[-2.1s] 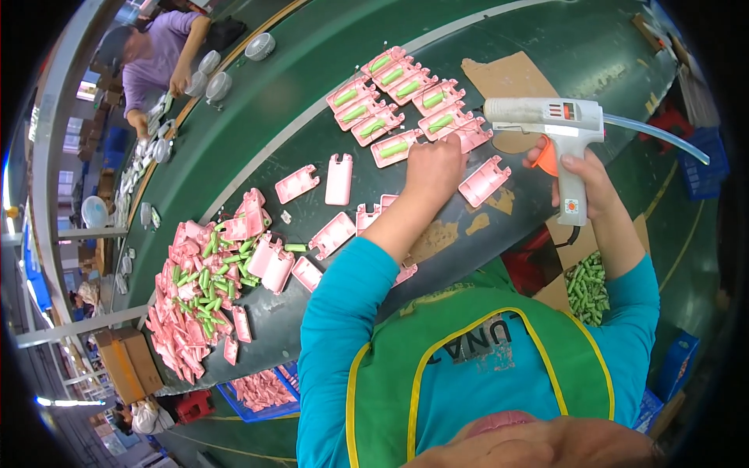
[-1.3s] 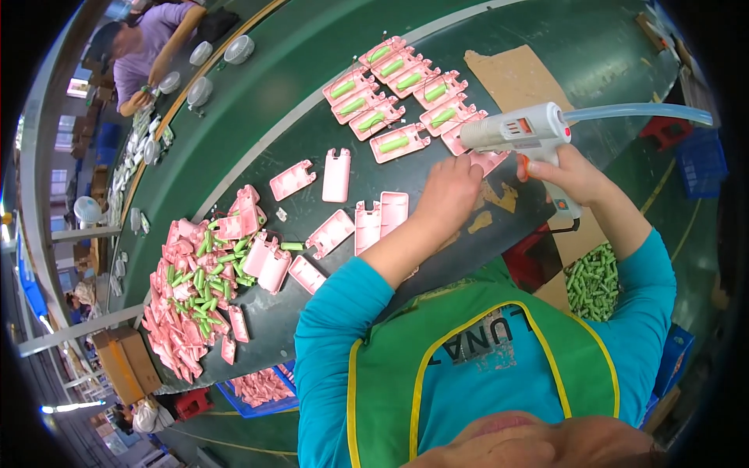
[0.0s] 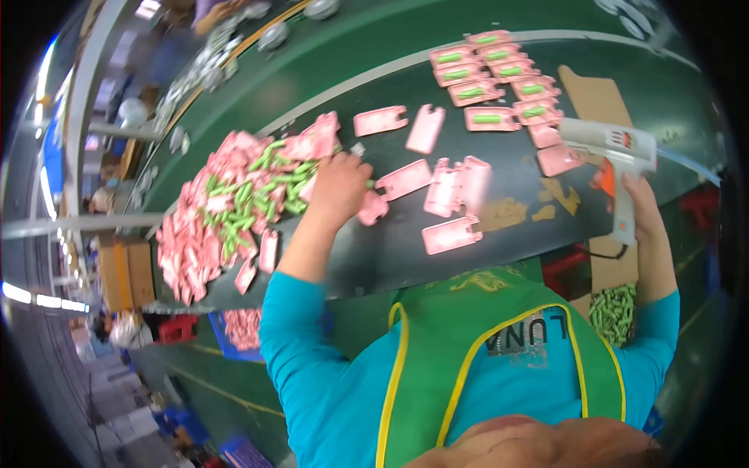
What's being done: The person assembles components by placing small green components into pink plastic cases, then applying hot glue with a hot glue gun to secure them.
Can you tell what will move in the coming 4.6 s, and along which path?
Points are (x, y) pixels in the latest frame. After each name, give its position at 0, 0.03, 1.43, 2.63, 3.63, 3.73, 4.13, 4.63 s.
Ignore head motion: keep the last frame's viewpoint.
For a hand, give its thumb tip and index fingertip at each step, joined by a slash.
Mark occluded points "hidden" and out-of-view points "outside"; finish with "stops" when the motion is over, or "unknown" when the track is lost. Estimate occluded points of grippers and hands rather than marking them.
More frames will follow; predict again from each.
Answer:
white hot glue gun: (618, 152) (618, 151) (623, 161) (620, 151) (635, 159) (637, 164) (627, 186) (619, 192)
green cylindrical battery: (367, 184) (367, 183) (547, 130) stops
left hand: (361, 185)/(364, 180) (361, 185)/(364, 179) (541, 138)/(536, 132) (549, 142)/(542, 136) (330, 169)/(330, 169) (293, 182)/(292, 186) (296, 187)/(295, 173) (283, 168)/(281, 154)
right hand: (625, 173)/(606, 164) (623, 173)/(605, 164) (618, 184)/(607, 172) (616, 172)/(604, 161) (641, 179)/(619, 170) (643, 185)/(621, 175) (625, 211)/(610, 200) (610, 220)/(605, 212)

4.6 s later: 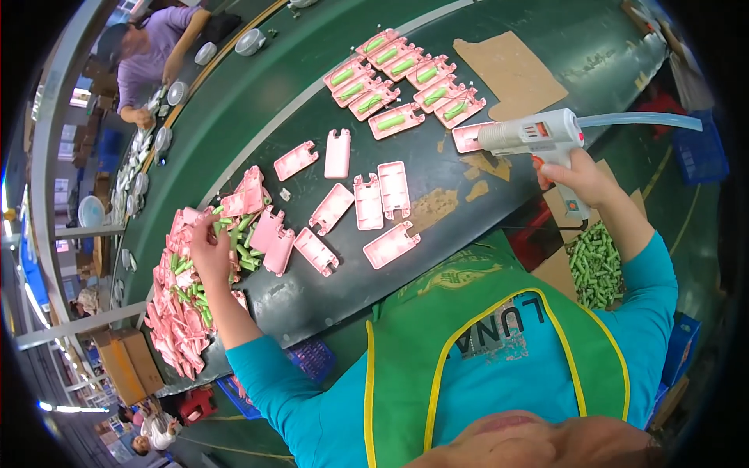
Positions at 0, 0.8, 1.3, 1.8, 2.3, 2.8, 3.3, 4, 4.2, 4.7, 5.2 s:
white hot glue gun: (545, 138) (556, 137) (559, 146) (564, 147) (562, 148) (556, 140) (572, 145) (556, 157) (545, 152) (544, 141) (534, 147)
pink plastic case: (394, 190) (429, 176) (419, 164) stops
green cylindrical battery: (218, 211) (427, 139) (417, 135) (471, 136) stops
left hand: (226, 232)/(220, 220) (419, 156)/(421, 148) (413, 145)/(404, 130) (468, 146)/(459, 137) (466, 141)/(461, 138) (467, 141)/(462, 138) (479, 147)/(468, 136) (506, 197)/(494, 181) (501, 191)/(489, 180) (495, 174)/(489, 178) (491, 171)/(485, 177)
right hand: (544, 170)/(539, 163) (558, 170)/(543, 154) (560, 177)/(544, 162) (566, 176)/(550, 162) (560, 176)/(545, 162) (551, 167)/(540, 155) (564, 183)/(549, 155) (520, 195)/(518, 159) (514, 188)/(512, 153) (508, 174)/(508, 141) (506, 178)/(508, 162)

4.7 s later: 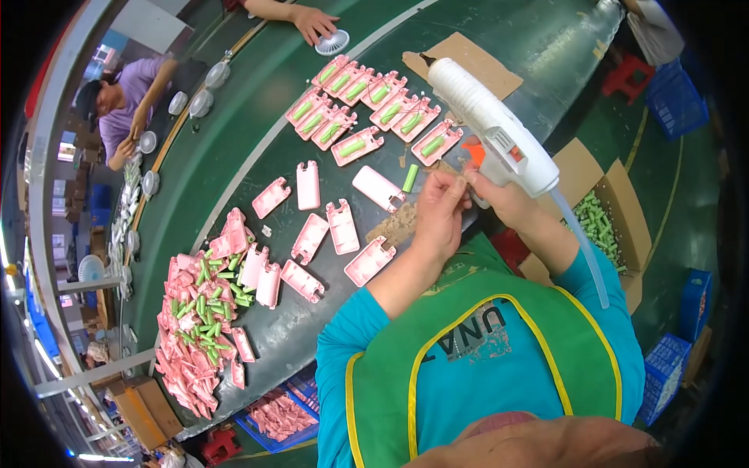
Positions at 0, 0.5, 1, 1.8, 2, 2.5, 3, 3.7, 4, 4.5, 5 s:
white hot glue gun: (501, 136) (491, 144) (501, 123) (484, 136) (475, 137) (515, 112) (527, 137) (543, 131) (526, 145) (522, 155) (534, 137)
pink plastic case: (378, 188) (378, 188) (378, 188) (378, 188) (378, 188) (384, 194) (424, 205) (459, 154) (450, 155) stops
green cylindrical battery: (410, 178) (410, 178) (410, 178) (410, 178) (410, 178) (410, 178) (410, 178) (407, 175) (406, 174) (415, 177) (453, 159)
left hand: (459, 179)/(454, 184) (454, 177)/(450, 183) (450, 179)/(455, 172) (483, 220)/(461, 170) (485, 218)/(459, 168) (367, 201)/(381, 179) (413, 218)/(415, 205) (453, 175)/(443, 162) (404, 188)/(394, 177) (411, 189)/(410, 177) (452, 171)/(446, 162)
right hand: (471, 176)/(466, 143) (468, 180)/(467, 164) (472, 164)/(470, 136) (468, 168)/(466, 149) (466, 163)/(464, 138) (502, 150)/(482, 130) (532, 175)/(507, 156) (546, 162)/(524, 146) (532, 175)/(515, 160) (524, 185)/(516, 175) (538, 169)/(525, 156)

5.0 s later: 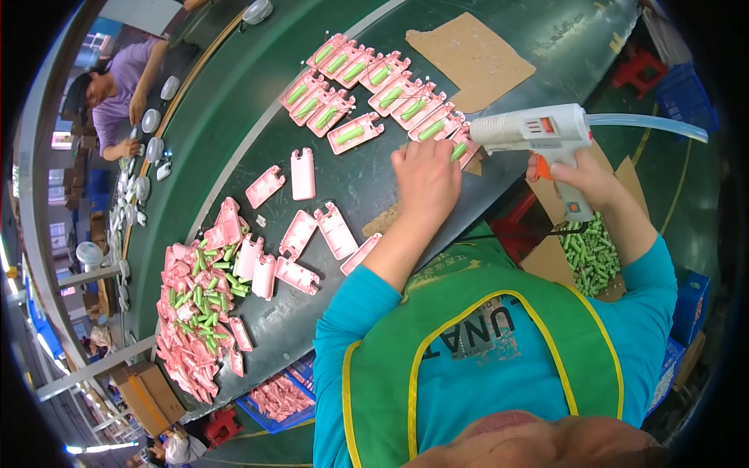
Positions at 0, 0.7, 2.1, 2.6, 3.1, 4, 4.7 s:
white hot glue gun: (547, 133) (540, 142) (557, 129) (559, 120) (557, 121) (549, 119) (546, 118)
pink case with green battery: (326, 50) (326, 50) (326, 50) (326, 50) (302, 69) (305, 53) (331, 41)
left hand: (456, 162)/(450, 152) (455, 161)/(446, 156) (369, 97)/(361, 83) (332, 78)/(331, 67) (296, 83)/(289, 74) (295, 55)/(295, 58) (323, 48)/(315, 47)
right hand: (549, 170)/(535, 153) (542, 176)/(531, 166) (562, 153)/(538, 143) (562, 149)/(539, 137) (562, 149)/(540, 136) (554, 146)/(532, 137) (550, 146)/(528, 136)

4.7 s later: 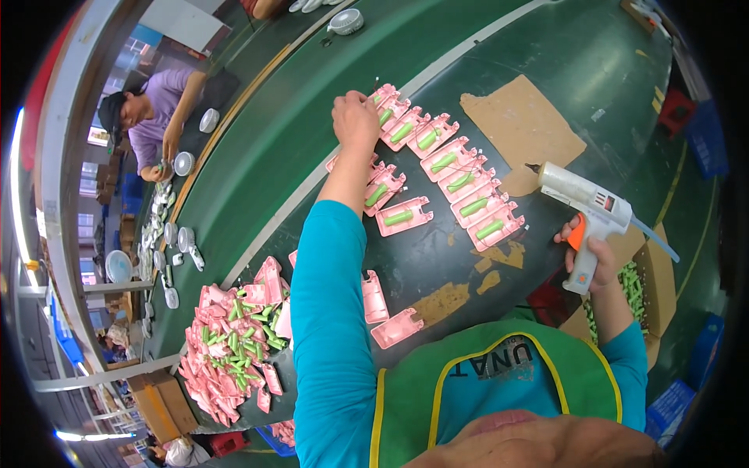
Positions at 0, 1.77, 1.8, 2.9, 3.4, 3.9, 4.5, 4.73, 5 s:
white hot glue gun: (593, 206) (591, 202) (592, 204) (612, 241) (592, 253) (610, 253) (628, 252) (622, 254) (606, 263)
pink plastic case: (373, 297) (373, 297) (373, 297) (369, 289) (422, 298) (471, 273) (540, 245) (526, 253) (520, 256)
pink plastic case: (397, 329) (397, 329) (397, 329) (397, 329) (435, 331) (485, 306) (546, 270) (535, 287) (535, 280)
left hand: (371, 103)/(363, 101) (367, 109)/(365, 103) (371, 108)/(368, 102) (389, 313)/(383, 297) (434, 322)/(424, 308) (483, 295)/(475, 282) (544, 260)/(543, 240) (518, 292)/(522, 276) (518, 302)/(525, 290)
right hand: (593, 238)/(573, 222) (590, 236)/(568, 220) (590, 237)/(569, 219) (613, 281)/(584, 253) (595, 296)/(566, 264) (606, 297)/(580, 262) (624, 296)/(600, 260) (622, 294)/(601, 263) (608, 301)/(589, 271)

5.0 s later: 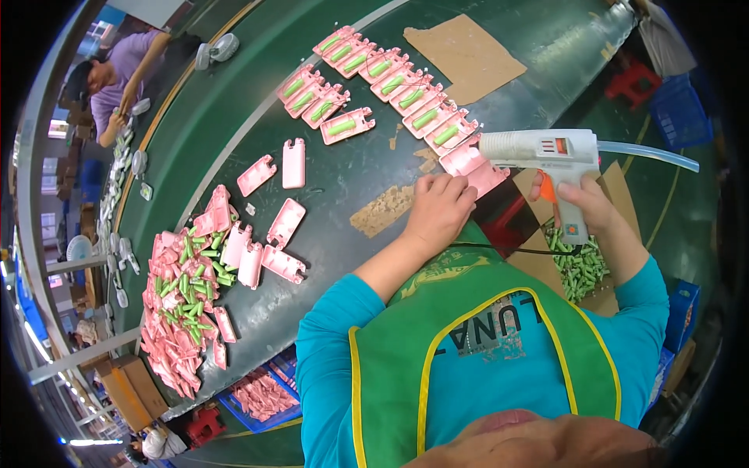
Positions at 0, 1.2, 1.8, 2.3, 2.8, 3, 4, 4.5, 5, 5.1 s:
green cylindrical battery: hidden hidden (230, 193) (462, 162) (409, 174) (404, 169) (465, 156) (467, 154) stops
left hand: (471, 210)/(476, 194) (233, 223)/(229, 219) (244, 193)/(237, 188) (453, 167)/(447, 157) (415, 191)/(415, 176) (406, 190)/(412, 176) (461, 166)/(454, 160) (465, 163)/(456, 157) stops
right hand: (564, 188)/(539, 169) (558, 184)/(540, 164) (558, 192)/(538, 174) (563, 192)/(543, 175) (558, 193)/(538, 173) (557, 195)/(537, 178) (553, 200)/(538, 185) (548, 195)/(537, 182) stops

